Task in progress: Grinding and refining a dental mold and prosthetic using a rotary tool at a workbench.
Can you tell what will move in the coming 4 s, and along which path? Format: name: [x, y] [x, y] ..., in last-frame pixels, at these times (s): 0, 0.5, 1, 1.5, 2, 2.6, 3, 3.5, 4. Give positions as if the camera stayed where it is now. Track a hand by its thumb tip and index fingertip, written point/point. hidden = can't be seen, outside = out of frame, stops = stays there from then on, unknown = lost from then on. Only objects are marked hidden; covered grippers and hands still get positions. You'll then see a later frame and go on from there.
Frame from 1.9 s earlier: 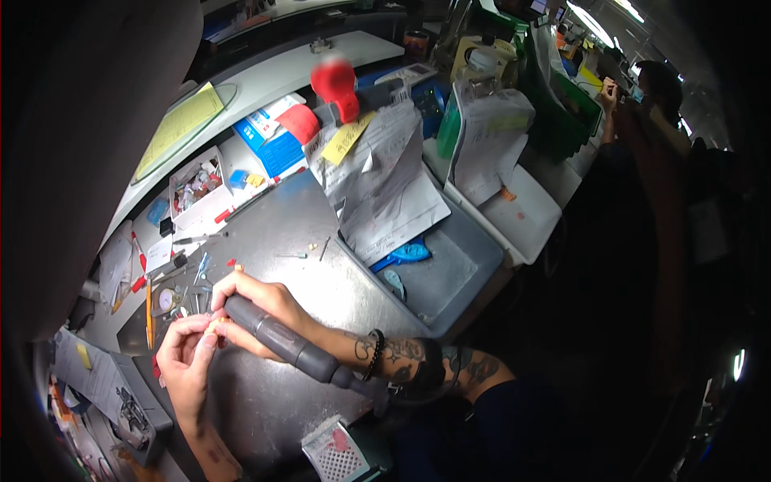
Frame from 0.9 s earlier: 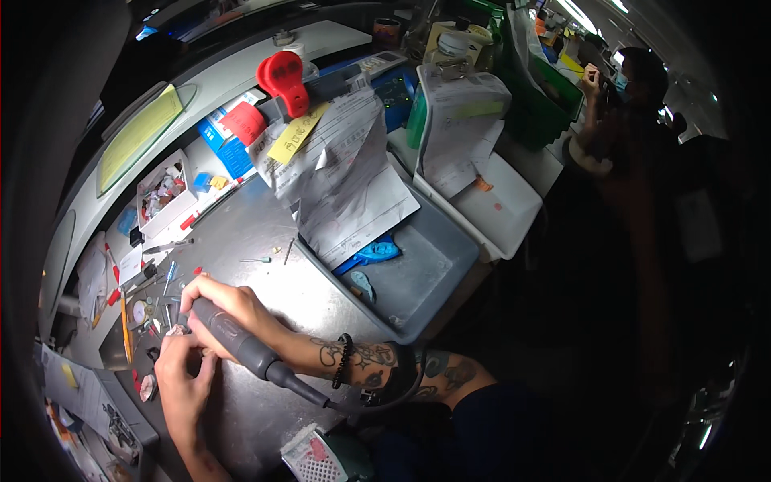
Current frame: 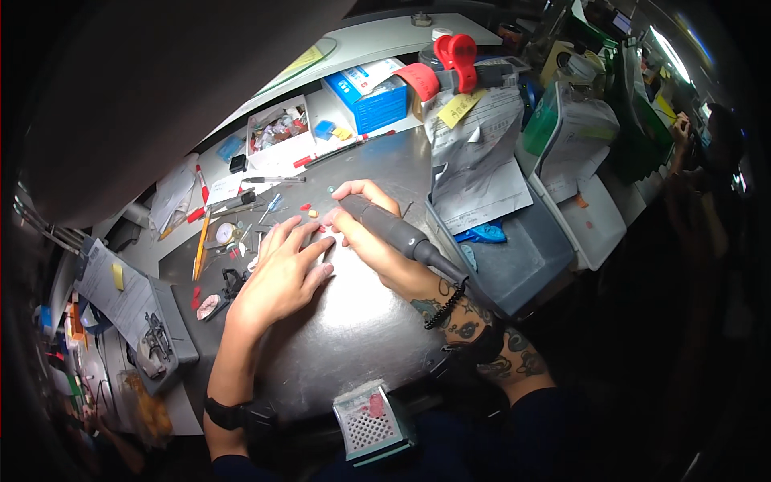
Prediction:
dark gray rotary handpiece: [388, 229] [424, 224] [356, 264] [346, 280] [345, 284] [344, 288] [455, 218] [340, 290] [333, 291]
left hand: [322, 267]/[324, 240] [305, 263]/[310, 232] [267, 276]/[270, 264] [278, 285]/[277, 276] [282, 279]/[267, 267] [285, 285]/[265, 274] [283, 285]/[262, 278] [284, 287]/[259, 285] [284, 288]/[261, 287]
right hand: [337, 214]/[336, 197] [360, 181]/[345, 189] [292, 248]/[298, 224] [295, 276]/[293, 251] [294, 275]/[291, 251] [295, 277]/[291, 254] [399, 175]/[365, 190] [291, 279]/[291, 252] [287, 282]/[289, 261]

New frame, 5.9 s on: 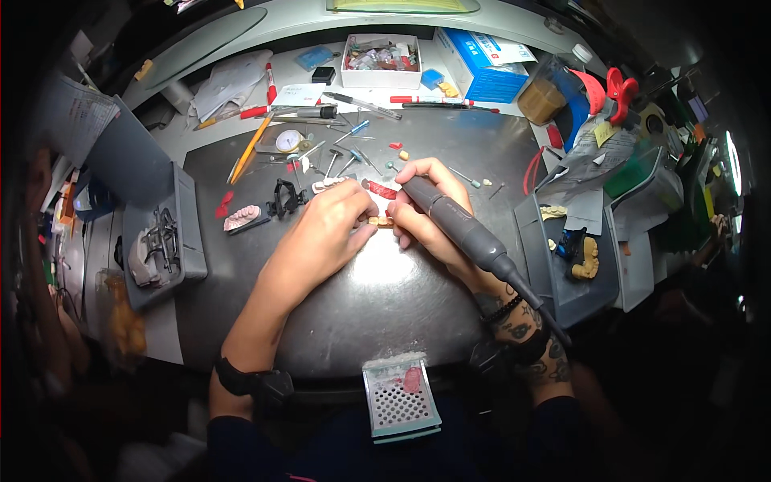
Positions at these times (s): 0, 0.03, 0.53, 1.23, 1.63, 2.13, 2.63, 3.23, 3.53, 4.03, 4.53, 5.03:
dark gray rotary handpiece: [455, 224] [455, 224] [447, 225] [437, 230] [410, 233] [403, 239] [402, 236] [431, 226] [409, 225] [409, 221] [418, 216] [443, 223]
small yellow dental model segment: [381, 222] [380, 222] [378, 220] [372, 220] [364, 219] hidden hidden hidden [351, 186] [333, 185] [344, 186] [358, 188]
left hand: [371, 230]/[367, 216] [372, 229]/[368, 215] [374, 221]/[372, 210] [371, 224]/[372, 211] [364, 220]/[366, 210] [361, 218]/[363, 210] [356, 223]/[361, 209] [352, 200]/[352, 189] [324, 186]/[326, 178] [294, 177]/[298, 173] [295, 171]/[299, 165] [342, 191]/[343, 173]
right hand: [395, 207]/[399, 182] [394, 206]/[397, 182] [390, 208]/[392, 186] [384, 210]/[384, 190] [377, 208]/[377, 191] [377, 219]/[382, 193] [378, 211]/[381, 191] [387, 190]/[404, 165] [375, 189]/[391, 170] [381, 189]/[397, 173] [388, 186]/[404, 170] [394, 190]/[409, 173]

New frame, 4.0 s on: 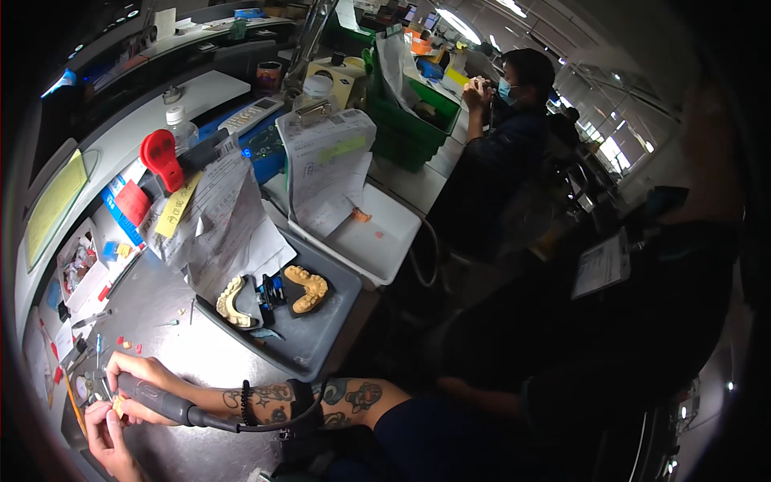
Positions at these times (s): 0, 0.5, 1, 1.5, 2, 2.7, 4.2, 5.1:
dark gray rotary handpiece: [157, 400] [155, 394] [171, 384] [174, 374] [173, 380] [169, 382] [156, 390] [157, 411]
left hand: [105, 411]/[104, 406] [104, 403]/[103, 395] [126, 402]/[118, 387] [135, 406]/[113, 388] [135, 412]/[120, 403] [137, 416]/[118, 400] [134, 392]/[124, 379] [118, 393]/[111, 373]
right hand: [126, 397]/[122, 380] [124, 395]/[120, 376] [128, 395]/[125, 375] [130, 391]/[123, 367] [134, 397]/[129, 373] [135, 403]/[125, 376] [296, 349]/[290, 341] [125, 395]/[114, 382]

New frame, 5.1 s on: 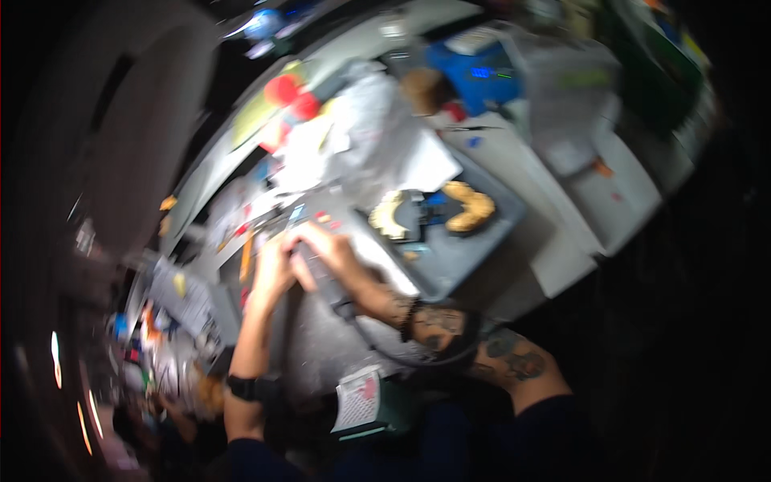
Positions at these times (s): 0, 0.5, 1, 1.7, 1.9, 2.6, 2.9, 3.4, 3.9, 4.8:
dark gray rotary handpiece: [323, 280] [351, 269] [316, 294] [315, 314] [328, 293] [394, 216] [395, 216] [391, 224] [376, 238] [350, 266]
hinged articulator with yellow and white dental casts: [431, 211] [431, 211] [431, 211] [433, 206] [341, 170] [317, 296] [321, 291] [327, 288] [317, 301] [317, 301]
left hand: [299, 256]/[300, 239] [315, 244]/[310, 238] [275, 222]/[273, 204] [425, 224]/[430, 191] [338, 192]/[344, 156] [324, 310]/[317, 286] [325, 292]/[326, 277] [334, 291]/[335, 281] [309, 275]/[304, 268] [294, 264]/[299, 261]
right hand: [299, 257]/[294, 244] [309, 253]/[309, 237] [307, 262]/[298, 255] [298, 273]/[302, 262] [315, 261]/[318, 253] [336, 206]/[341, 187] [340, 209]/[347, 192] [333, 215]/[339, 199] [322, 228]/[326, 212] [291, 273]/[295, 250]

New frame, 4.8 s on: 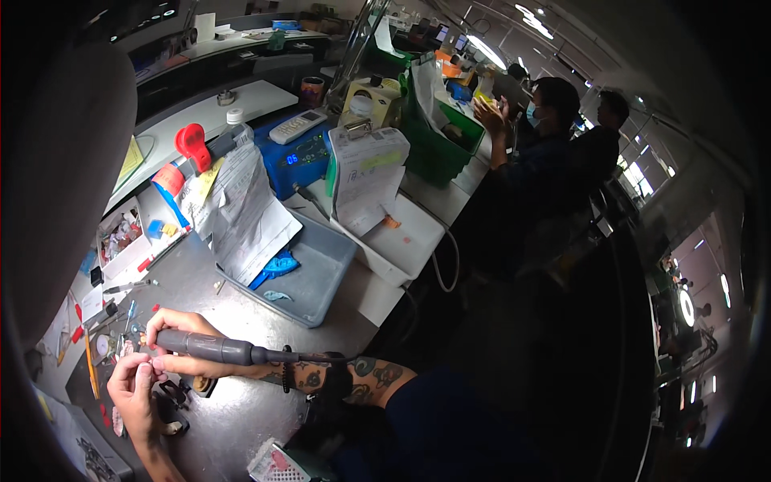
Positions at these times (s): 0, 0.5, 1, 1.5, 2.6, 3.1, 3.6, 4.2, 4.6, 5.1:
dark gray rotary handpiece: [207, 347] [222, 347] [205, 344] hidden [204, 344] [203, 342] [203, 346] [202, 346] [226, 319] [230, 314]
hinged articulator with yellow and white dental casts: [183, 394] [183, 394] [183, 394] [183, 394] [183, 394] [183, 394] [183, 394] [183, 394] [183, 394] [193, 377]
tiny tooth die with crown: [152, 358] [157, 360] [163, 363] [166, 364] [162, 363] [162, 364] [161, 363] [161, 365] [162, 346] [191, 349]
left hand: [146, 363]/[148, 359] [159, 371]/[156, 364] [170, 375]/[161, 354] [172, 377]/[161, 356] [165, 377]/[149, 351] [166, 378]/[148, 351] [167, 380]/[151, 359] [167, 382]/[152, 362] [160, 354]/[156, 344] [192, 360]/[185, 344]

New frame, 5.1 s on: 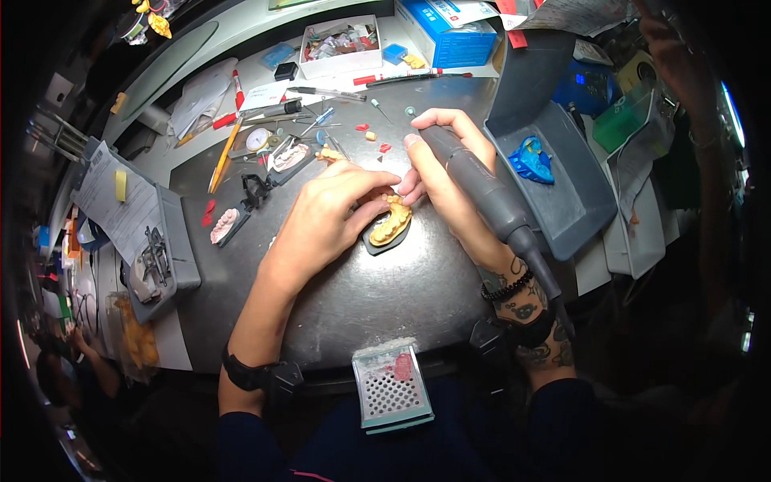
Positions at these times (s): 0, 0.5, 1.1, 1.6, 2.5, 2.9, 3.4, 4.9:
dark gray rotary handpiece: [477, 187] [465, 187] [460, 190] [464, 189] [464, 186] [434, 192] [432, 189] [583, 208]
hinged articulator with yellow and white dental casts: [373, 227] [372, 227] [368, 229] [360, 226] [363, 225] [364, 225] [356, 224] [364, 228]
left hand: [385, 207]/[390, 186] [379, 206]/[381, 186] [379, 201]/[380, 192] [381, 207]/[381, 187] [384, 206]/[381, 187] [368, 207]/[362, 193] [365, 205]/[363, 191] [379, 215]/[377, 178]
right hand: [412, 139]/[414, 127] [404, 150]/[406, 135] [406, 154]/[406, 137] [407, 153]/[407, 141] [409, 152]/[409, 140] [394, 146]/[399, 132] [390, 139]/[396, 126] [554, 129]/[524, 137]

